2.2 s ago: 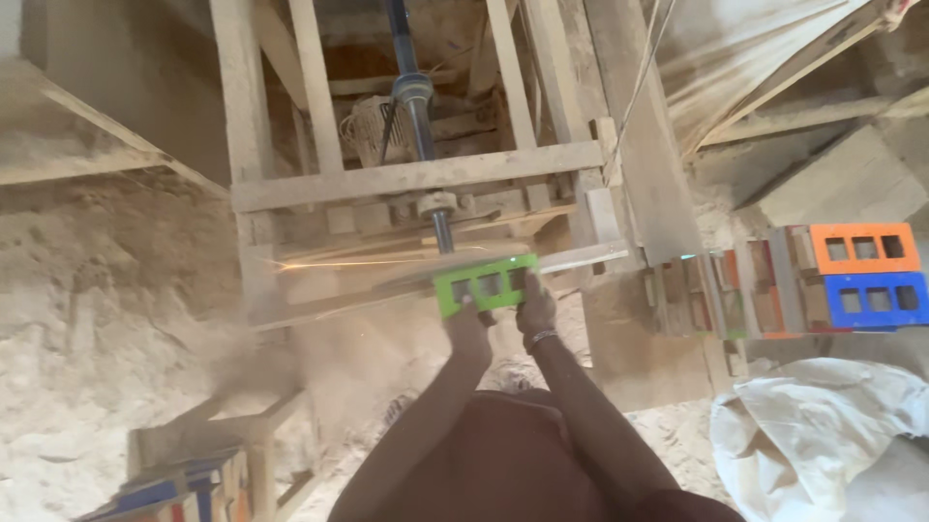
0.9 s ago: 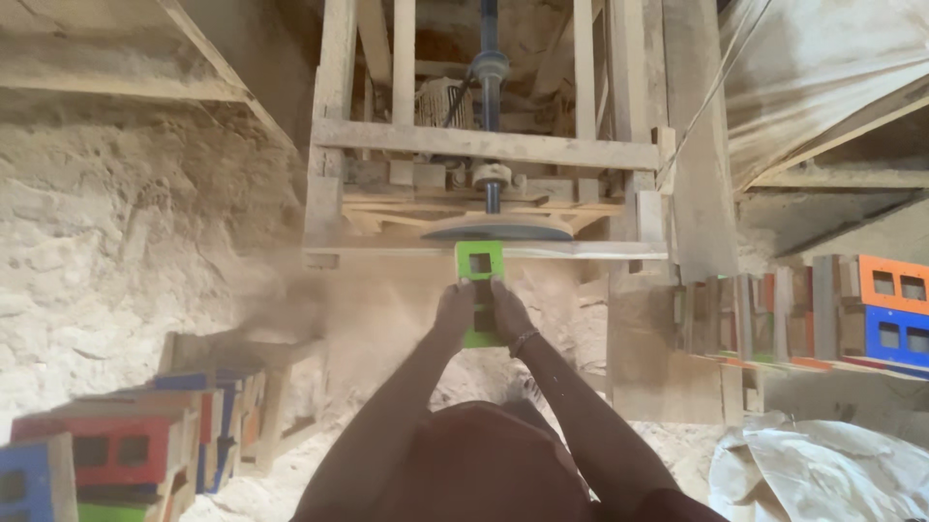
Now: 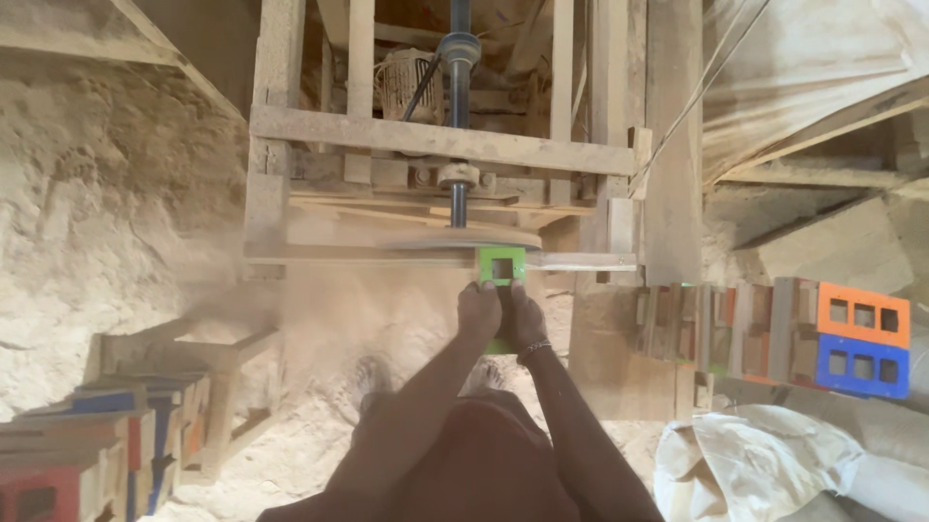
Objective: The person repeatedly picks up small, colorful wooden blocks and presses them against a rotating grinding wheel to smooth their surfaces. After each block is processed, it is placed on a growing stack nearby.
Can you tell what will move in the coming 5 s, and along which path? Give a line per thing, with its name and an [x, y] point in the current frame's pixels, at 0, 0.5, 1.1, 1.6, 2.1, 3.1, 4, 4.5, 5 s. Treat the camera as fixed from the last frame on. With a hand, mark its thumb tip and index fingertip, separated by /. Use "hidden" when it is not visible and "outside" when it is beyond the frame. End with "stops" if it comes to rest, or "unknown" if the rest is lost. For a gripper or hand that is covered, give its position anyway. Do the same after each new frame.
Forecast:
green-faced wooden block with three square holes: [502, 297] [533, 299] [429, 326] [405, 264] [449, 267] [593, 348] [442, 264] [468, 264] [522, 265]
left hand: [489, 284]/[488, 290] [524, 280]/[522, 290] [408, 333]/[401, 314] [394, 268]/[379, 251] [440, 273]/[421, 255] [551, 362]/[553, 333] [429, 274]/[422, 264] [459, 272]/[445, 256] [514, 272]/[495, 252]
right hand: [491, 314]/[509, 289] [551, 286]/[534, 306] [483, 333]/[460, 341] [456, 258]/[444, 280] [503, 264]/[487, 283] [668, 386]/[632, 353] [495, 256]/[474, 278] [522, 258]/[503, 282] [574, 261]/[551, 282]

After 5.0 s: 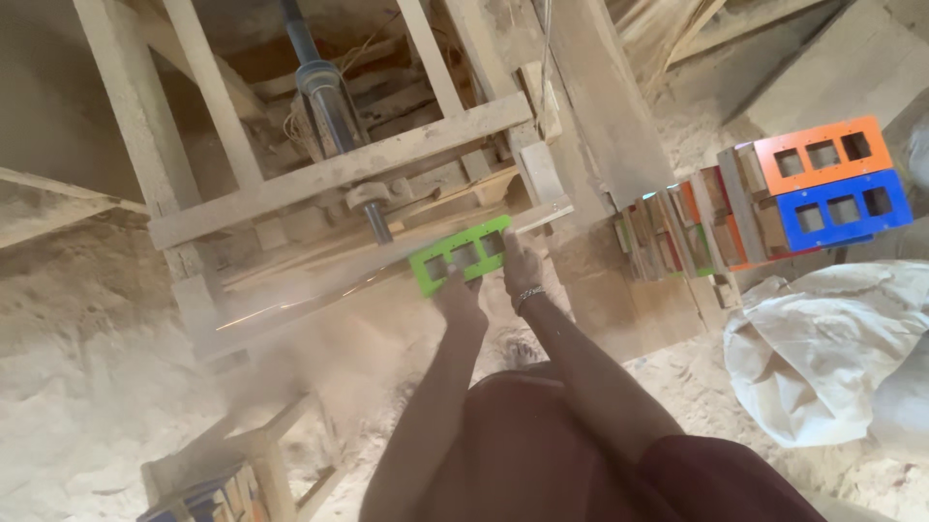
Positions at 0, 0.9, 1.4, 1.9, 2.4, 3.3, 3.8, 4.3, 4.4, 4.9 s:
green-faced wooden block with three square holes: [463, 255] [521, 359] [503, 376] [474, 335] [409, 308] [499, 270] [485, 338] [412, 294] [405, 281] [403, 264]
left hand: [457, 266]/[436, 254] [481, 387]/[471, 355] [480, 409]/[451, 360] [454, 338]/[462, 325] [385, 302]/[399, 306] [480, 264]/[484, 271] [494, 349]/[494, 342] [386, 315]/[400, 301] [379, 297]/[394, 286] [390, 275]/[397, 272]
right hand: [509, 230]/[500, 259] [585, 380]/[553, 337] [525, 379]/[525, 340] [485, 316]/[472, 333] [407, 311]/[420, 295] [498, 274]/[503, 257] [497, 356]/[510, 336] [452, 283]/[437, 285] [442, 266]/[426, 266] [436, 251]/[432, 260]

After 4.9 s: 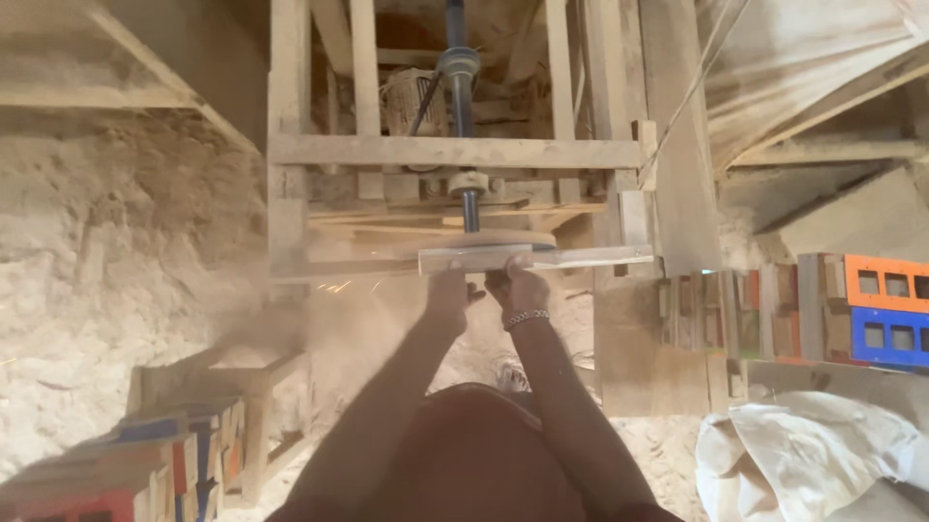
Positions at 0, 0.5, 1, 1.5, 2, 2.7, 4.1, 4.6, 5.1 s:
green-faced wooden block with three square holes: [476, 260] [544, 252] [682, 380] [842, 337] [862, 300] hidden outside stops
blue-faced wooden block with three square holes: outside outside outside outside outside outside [525, 343] [474, 285] [423, 277]
left hand: [459, 266]/[465, 265] [537, 256]/[539, 254] [681, 343]/[701, 332] [676, 381]/[668, 369] [548, 369]/[543, 367] [421, 387]/[407, 362] [525, 408]/[531, 405] [451, 304]/[453, 305] [412, 284]/[416, 283]
right hand: [515, 258]/[504, 265] [590, 252]/[572, 259] [781, 434]/[741, 399] [885, 427]/[907, 399] [901, 378]/[918, 348] [577, 386]/[573, 362] [594, 397]/[582, 372] [532, 299]/[508, 304] [485, 268]/[470, 292]

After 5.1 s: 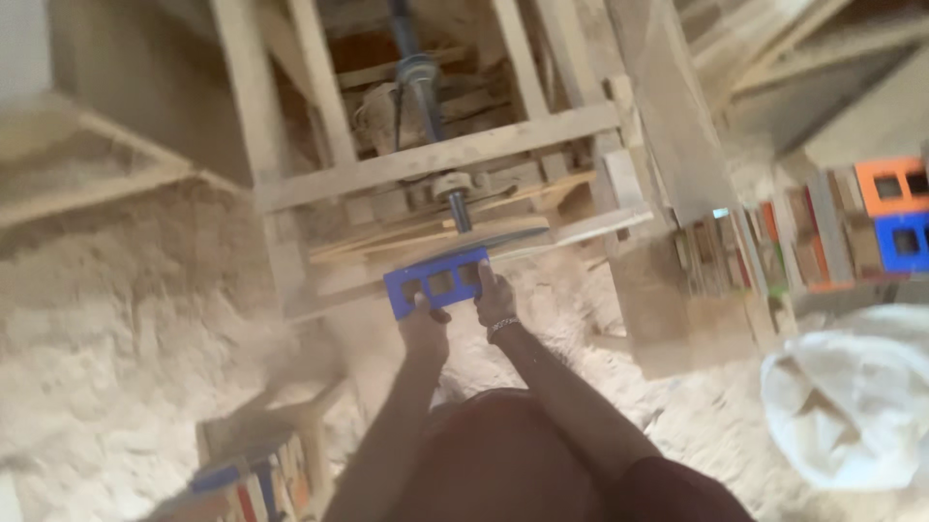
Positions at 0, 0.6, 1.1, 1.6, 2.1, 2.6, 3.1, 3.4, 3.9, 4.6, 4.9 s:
blue-faced wooden block with three square holes: [438, 281] [538, 252] [579, 304] [452, 280] [516, 264] [604, 267] [521, 336] [469, 317] [518, 303] [582, 291] [474, 318]
left hand: [418, 294]/[422, 292] [514, 263]/[511, 254] [536, 314]/[544, 314] [450, 304]/[448, 303] [496, 276]/[493, 269] [566, 294]/[560, 299] [510, 330]/[510, 320] [450, 307]/[460, 314] [504, 291]/[509, 300] [562, 280]/[560, 288] [456, 309]/[468, 316]
right hand: [485, 262]/[477, 288] [582, 230]/[569, 263] [644, 307]/[614, 293] [492, 261]/[490, 287] [559, 243]/[549, 273] [633, 248]/[633, 240] [534, 311]/[514, 322] [471, 322]/[482, 292] [532, 277]/[532, 302] [591, 267]/[572, 285] [486, 295]/[486, 311]

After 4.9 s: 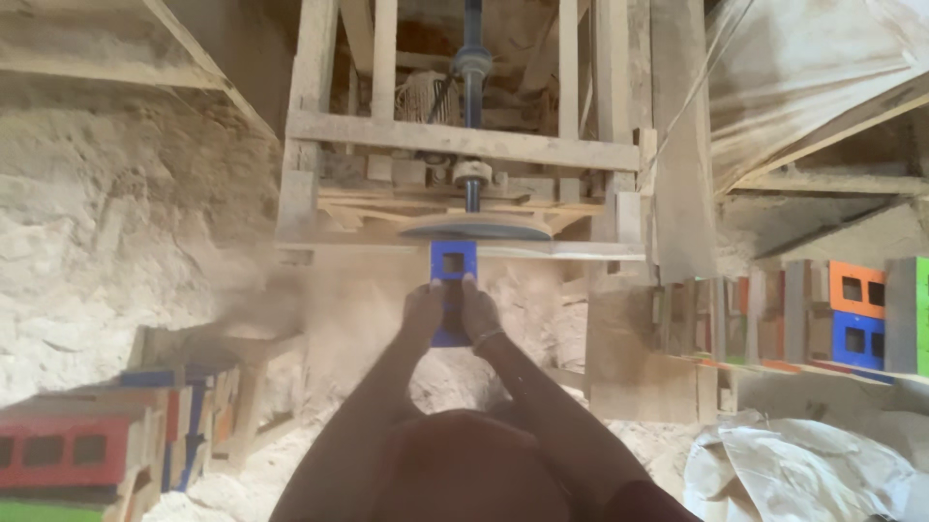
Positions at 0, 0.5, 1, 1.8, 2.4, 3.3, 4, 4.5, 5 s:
blue-faced wooden block with three square holes: [453, 293] [498, 285] [554, 286] [431, 256] [520, 259] [431, 258] [554, 258] [528, 340] [461, 277]
left hand: [437, 281]/[445, 293] [484, 272]/[486, 283] [545, 276]/[543, 287] [410, 260]/[409, 247] [505, 267]/[492, 252] [413, 258]/[408, 246] [538, 261]/[528, 251] [519, 345]/[516, 320] [448, 263]/[447, 276]
right hand: [469, 279]/[462, 296] [498, 291]/[511, 279] [570, 272]/[551, 289] [478, 257]/[466, 279] [568, 260]/[554, 277] [477, 251]/[466, 276] [583, 278]/[595, 252] [542, 323]/[555, 312] [458, 281]/[469, 271]

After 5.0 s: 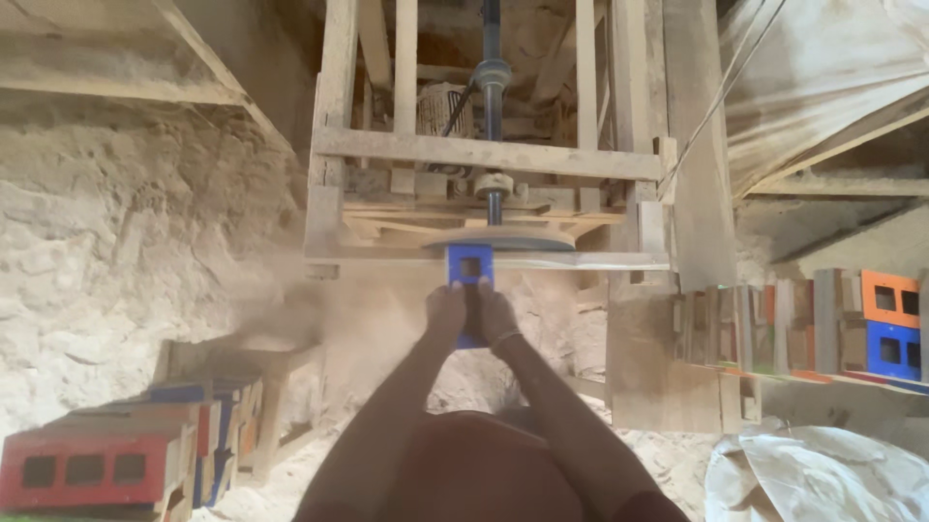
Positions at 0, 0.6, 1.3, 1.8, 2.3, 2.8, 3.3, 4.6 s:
blue-faced wooden block with three square holes: [470, 294] [529, 305] [576, 340] [490, 297] [472, 256] [549, 258] [612, 317] hidden
left hand: [457, 281]/[456, 293] [517, 290]/[515, 298] [569, 339]/[543, 322] [464, 308]/[480, 302] [470, 263]/[473, 260] [537, 258]/[537, 260] [566, 322]/[574, 318] [231, 423]/[203, 421]
right hand: [467, 298]/[477, 287] [522, 321]/[539, 291] [577, 339]/[596, 340] [533, 319]/[526, 324] [509, 253]/[499, 254] [587, 260]/[576, 255] [699, 338]/[648, 320] [606, 379]/[604, 352]

